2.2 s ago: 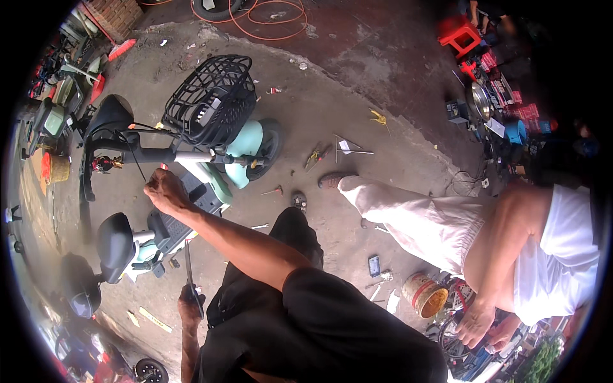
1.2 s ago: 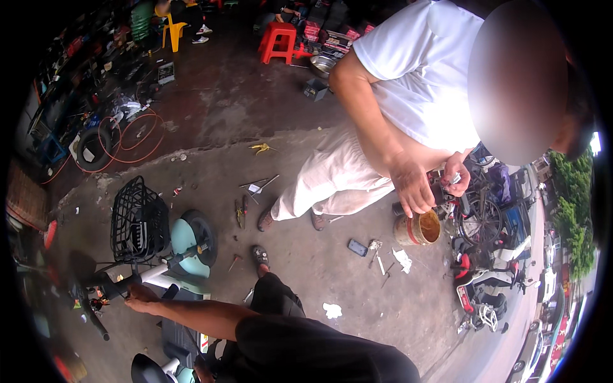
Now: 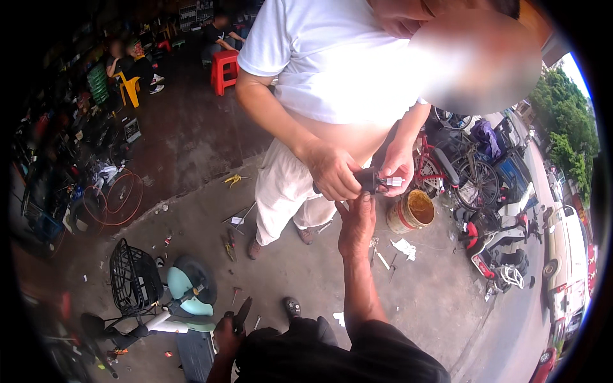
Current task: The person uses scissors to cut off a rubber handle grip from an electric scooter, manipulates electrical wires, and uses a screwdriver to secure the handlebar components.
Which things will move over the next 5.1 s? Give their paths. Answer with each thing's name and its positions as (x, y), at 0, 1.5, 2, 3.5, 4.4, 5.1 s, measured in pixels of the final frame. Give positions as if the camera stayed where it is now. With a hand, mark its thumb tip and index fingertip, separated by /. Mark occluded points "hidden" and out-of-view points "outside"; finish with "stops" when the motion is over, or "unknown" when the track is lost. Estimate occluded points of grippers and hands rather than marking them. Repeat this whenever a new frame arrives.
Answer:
large black scissors: (240, 317) (223, 344) (203, 353) outside outside outside
black throttle grip with cable and white connector: (366, 181) (226, 347) (212, 358) outside outside outside
left hand: (243, 328)/(233, 318) (245, 362)/(228, 338) (231, 370)/(220, 353) outside outside outside
right hand: (370, 197)/(362, 183) (246, 320)/(228, 315) (212, 329)/(210, 330) (162, 259)/(162, 260) (189, 287)/(189, 286) (193, 293)/(194, 289)

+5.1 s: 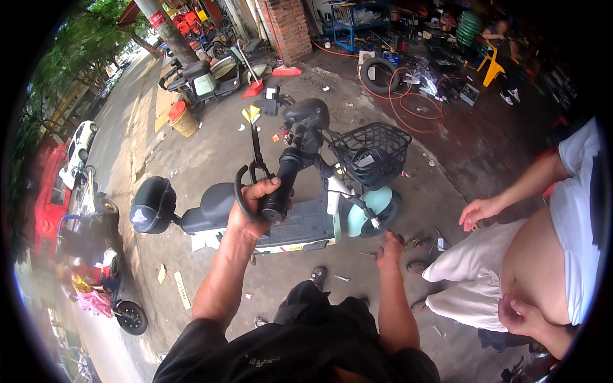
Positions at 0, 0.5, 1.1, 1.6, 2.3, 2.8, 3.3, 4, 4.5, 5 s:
large black scissors: (257, 161) (266, 172) (272, 152) (266, 176) (288, 317) (322, 328) (303, 323) (279, 316) (279, 316) (298, 237)
black throttle grip with cable and white connector: (283, 184) (285, 174) (292, 144) (297, 147) stops
left hand: (274, 180)/(283, 183) (281, 179)/(297, 183) (285, 154)/(296, 157) (279, 180)/(285, 187) (293, 327)/(286, 326) (321, 345)/(311, 338) (320, 356)/(315, 347) (287, 326)/(284, 326) (279, 328)/(277, 326) (295, 261)/(290, 248)
right hand: (388, 231)/(390, 229) (359, 121)/(351, 116) (320, 125)/(314, 119) (346, 134)/(343, 133) (396, 251)/(398, 253) (354, 335)/(353, 329) (345, 339)/(349, 341) (360, 307)/(363, 308) (397, 333)/(397, 335) (387, 309)/(388, 311)

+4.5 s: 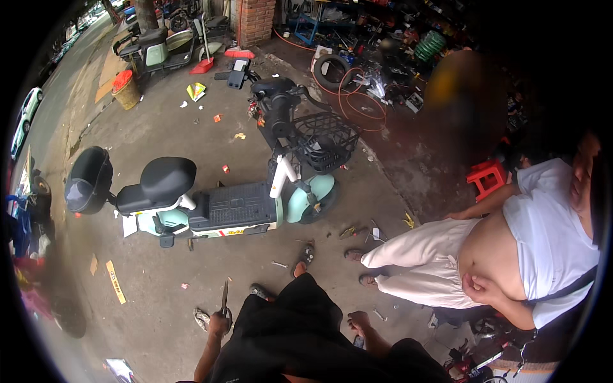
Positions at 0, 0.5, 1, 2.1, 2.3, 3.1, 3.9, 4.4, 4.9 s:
large black scissors: (224, 306) (247, 217) (222, 320) (220, 316) (223, 311) (231, 310) (229, 315) (225, 318) (238, 274)
left hand: (226, 320)/(223, 318) (245, 243)/(238, 230) (217, 331)/(214, 327) (222, 330)/(218, 328) (225, 326)/(221, 323) (227, 329)/(222, 326) (233, 330)/(230, 327) (229, 335)/(225, 331) (236, 289)/(232, 284)
right hand: (347, 315)/(348, 317) (338, 291)/(339, 293) (342, 314)/(343, 316) (342, 310)/(343, 312) (342, 298)/(342, 300) (342, 303)/(345, 305) (341, 294)/(342, 296) (334, 294)/(335, 297) (337, 280)/(336, 281)

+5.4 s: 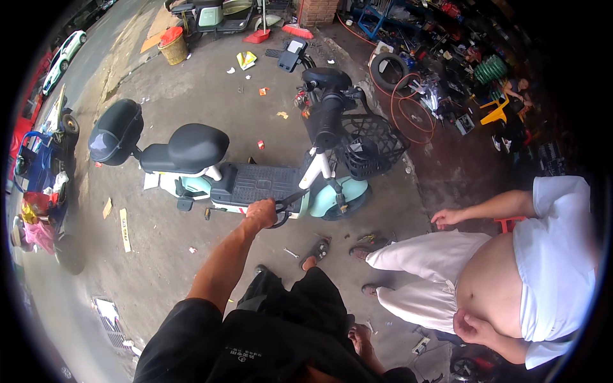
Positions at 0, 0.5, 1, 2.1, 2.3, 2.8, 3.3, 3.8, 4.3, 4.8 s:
large black scissors: (284, 203) (217, 305) (234, 293) (234, 276) (237, 273) (237, 264) (237, 268) (236, 267) (231, 273) (232, 279)
left hand: (269, 215)/(269, 208) (217, 317)/(212, 313) (234, 304)/(230, 303) (245, 268)/(239, 271) (247, 265)/(241, 268) (248, 260)/(241, 264) (245, 262)/(239, 265) (243, 264)/(237, 266) (233, 273)/(227, 276) (229, 294)/(226, 289)
right hand: (353, 324)/(354, 325) (340, 281)/(340, 281) (337, 296)/(337, 299) (332, 295)/(330, 301) (333, 294)/(330, 300) (327, 300)/(330, 301) (331, 295)/(328, 302) (331, 295)/(329, 302) (328, 298)/(329, 299) (331, 304)/(336, 305)

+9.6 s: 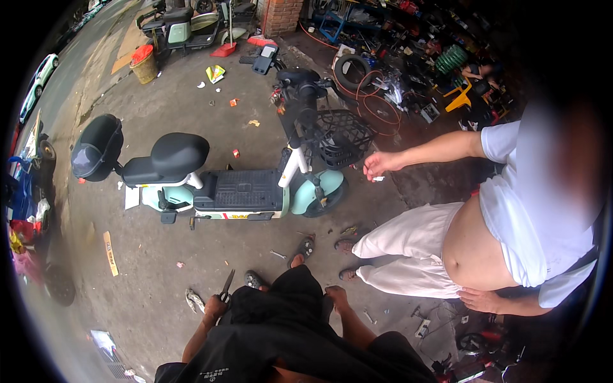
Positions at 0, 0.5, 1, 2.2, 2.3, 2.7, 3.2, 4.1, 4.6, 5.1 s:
large black scissors: (225, 290) (226, 287) (226, 286) hidden hidden (225, 258) (223, 279) stops
left hand: (228, 302)/(220, 302) (228, 300)/(221, 298) (226, 301)/(220, 299) (210, 325)/(203, 325) (211, 327)/(205, 328) (224, 275)/(219, 271) (221, 293)/(215, 288) (224, 296)/(218, 292) (227, 297)/(219, 292) (230, 291)/(224, 292)
right hand: (324, 292)/(326, 293) (325, 292)/(326, 294) (325, 289)/(327, 290) (323, 291)/(325, 291) (324, 290)/(325, 290) (319, 272)/(319, 275) (326, 297)/(328, 298) (326, 287)/(329, 290) (326, 280)/(326, 283) (312, 221)/(311, 220)

